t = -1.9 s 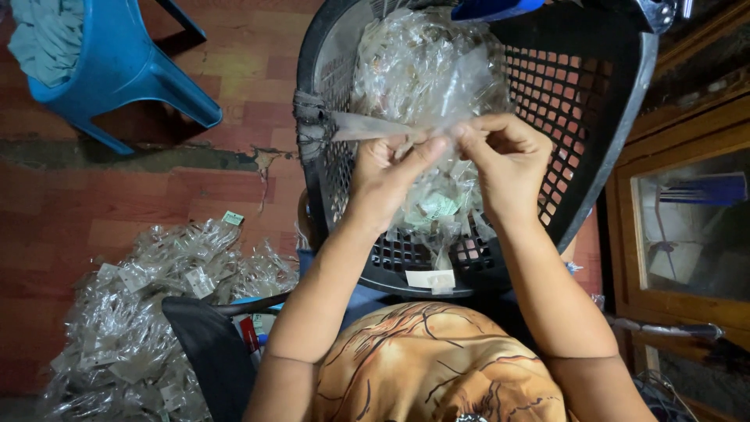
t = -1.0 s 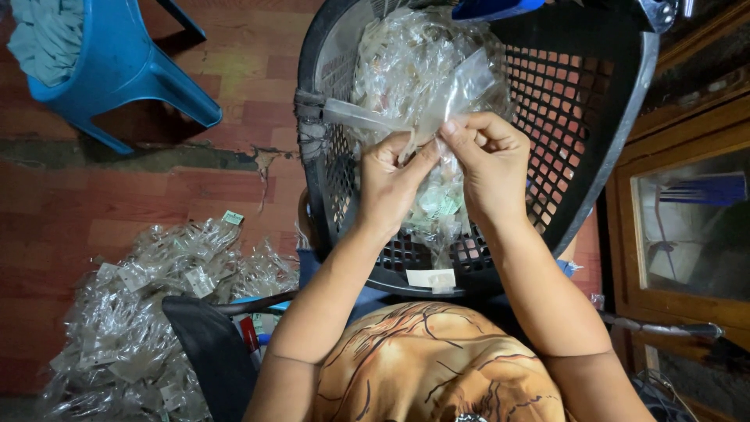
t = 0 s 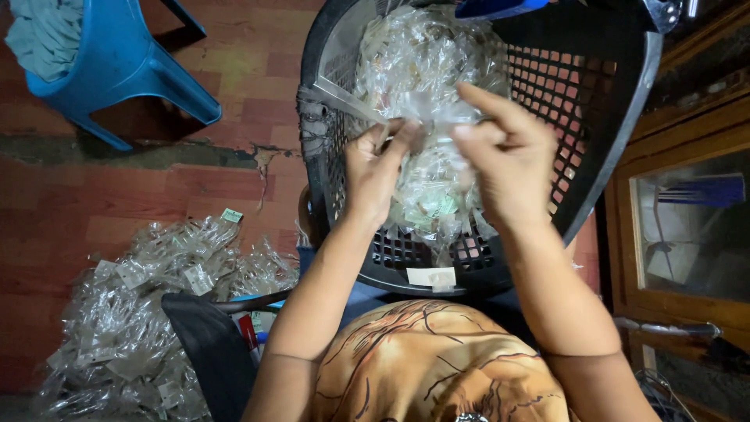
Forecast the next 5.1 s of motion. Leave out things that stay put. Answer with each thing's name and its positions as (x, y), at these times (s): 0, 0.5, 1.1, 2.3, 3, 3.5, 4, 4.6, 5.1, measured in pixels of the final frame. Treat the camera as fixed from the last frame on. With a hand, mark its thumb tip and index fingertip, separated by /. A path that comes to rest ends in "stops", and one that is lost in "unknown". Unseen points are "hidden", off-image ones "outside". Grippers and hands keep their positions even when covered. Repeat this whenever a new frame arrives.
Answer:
bunch of clear plastic sachets: (410, 127) (420, 137) (418, 135) (416, 135) (421, 135) (475, 163) (516, 149) (530, 157) (440, 162)
small paper label card: (431, 277) (431, 277) (431, 277) (431, 277) (431, 277) (431, 277) (431, 277) (444, 235) (432, 128)
left hand: (410, 128)/(414, 124) (435, 134)/(439, 133) (445, 138)/(447, 141) (411, 125)/(410, 128) (438, 130)/(442, 135) (420, 124)/(423, 152) (455, 183)/(448, 177) (422, 245)/(421, 244) (420, 145)/(420, 130)
right hand: (452, 131)/(466, 88) (448, 111)/(443, 118) (460, 112)/(434, 125) (447, 120)/(452, 120) (434, 118)/(436, 124) (551, 94)/(530, 127) (575, 70)/(557, 91) (577, 96)/(565, 104) (445, 141)/(463, 106)

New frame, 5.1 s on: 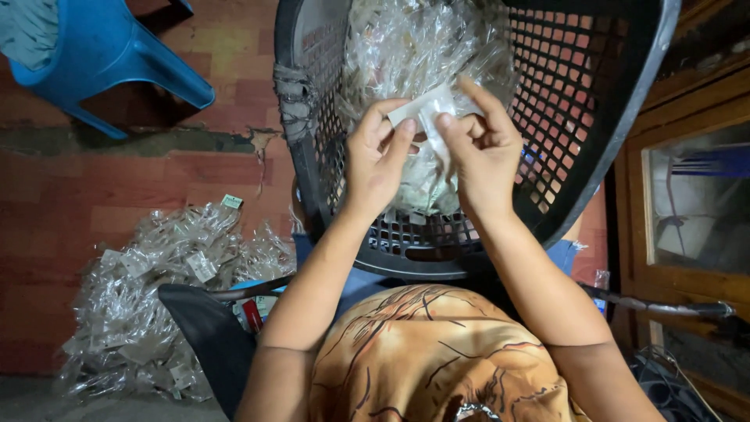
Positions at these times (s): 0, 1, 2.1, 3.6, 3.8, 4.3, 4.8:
bunch of clear plastic sachets: (436, 143) (427, 153) (441, 160) (446, 242) (446, 233) (434, 226) (434, 237)
small paper label card: (421, 108) (424, 116) (427, 123) (459, 290) (449, 278) (441, 275) (442, 282)
blue stapler: hidden hidden (530, 9) hidden hidden outside outside
bunch of clear plastic sachets: hidden hidden hidden hidden hidden (404, 81) (422, 83)
left hand: (414, 125)/(414, 109) (423, 135)/(416, 113) (425, 140)/(421, 159) (444, 288)/(444, 263) (448, 268)/(439, 255) (443, 255)/(446, 240) (393, 136)/(374, 99)
right hand: (441, 120)/(459, 81) (427, 125)/(428, 123) outside unknown

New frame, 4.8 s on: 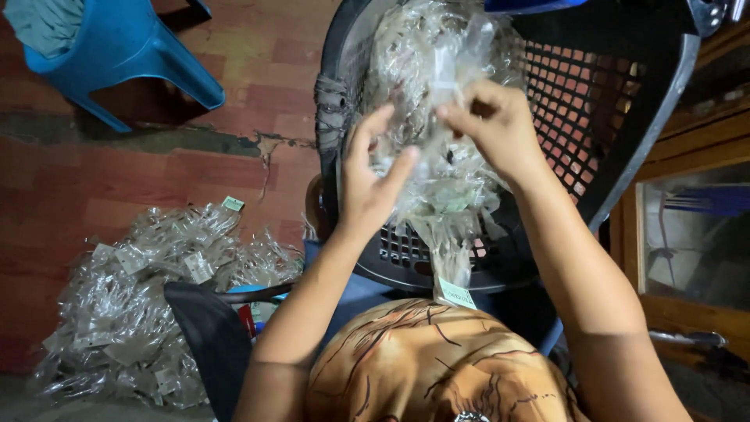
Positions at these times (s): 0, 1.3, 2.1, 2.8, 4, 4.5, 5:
bunch of clear plastic sachets: (445, 103) (430, 173) (453, 151) (454, 136) (449, 140) (450, 158) (446, 163)
left hand: (418, 150)/(400, 114) (457, 187)/(468, 203) (439, 169)/(435, 179) (467, 152)/(467, 124) (435, 147)/(443, 152) (453, 153)/(455, 158) (465, 180)/(468, 180)
right hand: (437, 110)/(446, 119) (521, 82)/(515, 90) (456, 150)/(465, 152) (469, 133)/(526, 71) (646, 73)/(634, 79) (449, 223)/(450, 222) (509, 99)/(505, 103)

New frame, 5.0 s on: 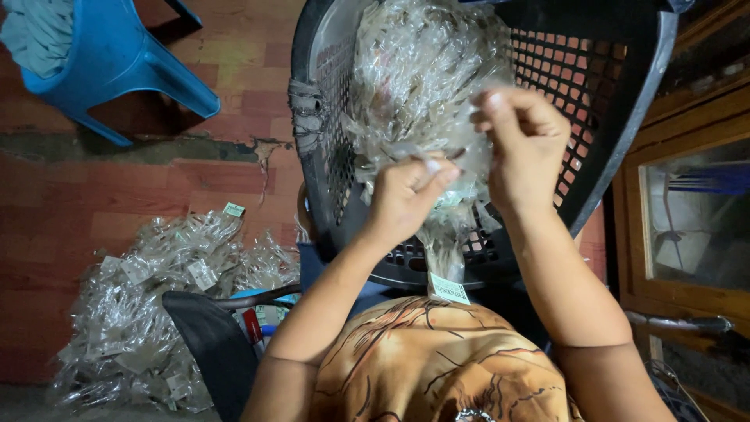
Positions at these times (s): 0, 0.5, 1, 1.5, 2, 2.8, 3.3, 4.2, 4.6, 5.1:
bunch of clear plastic sachets: (431, 158) (428, 142) (426, 146) (406, 138) (416, 146) (465, 166) (467, 180) (426, 143) (429, 141) (432, 140)
left hand: (452, 174)/(455, 174) (431, 142)/(439, 142) (429, 149)/(435, 157) (393, 101)/(397, 115) (409, 109)/(409, 115) (462, 173)/(468, 169) (467, 180)/(471, 180) (411, 134)/(417, 132) (426, 138)/(433, 134) (428, 139)/(435, 137)
right hand: (488, 90)/(486, 94) (436, 130)/(452, 105) (441, 118)/(440, 121) (412, 177)/(422, 146) (450, 180)/(455, 175) (478, 117)/(484, 113) (554, 73)/(561, 53) (433, 133)/(441, 132) (430, 133)/(434, 123) (434, 125)/(431, 127)

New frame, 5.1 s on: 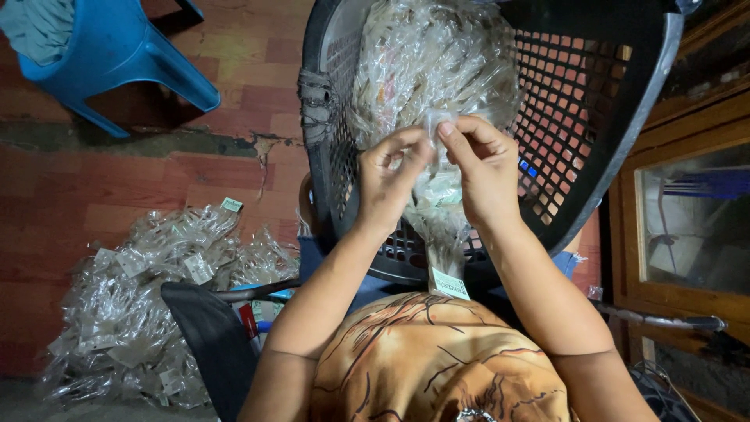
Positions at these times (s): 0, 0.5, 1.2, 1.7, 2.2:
left hand: (434, 139)/(441, 137) (427, 141)/(434, 142) (417, 138)/(421, 137) (433, 143)/(438, 150) (413, 126)/(421, 127)
right hand: (439, 125)/(436, 127) (448, 99)/(451, 102) (453, 92)/(458, 91) (485, 67)/(520, 25) (443, 107)/(446, 102)

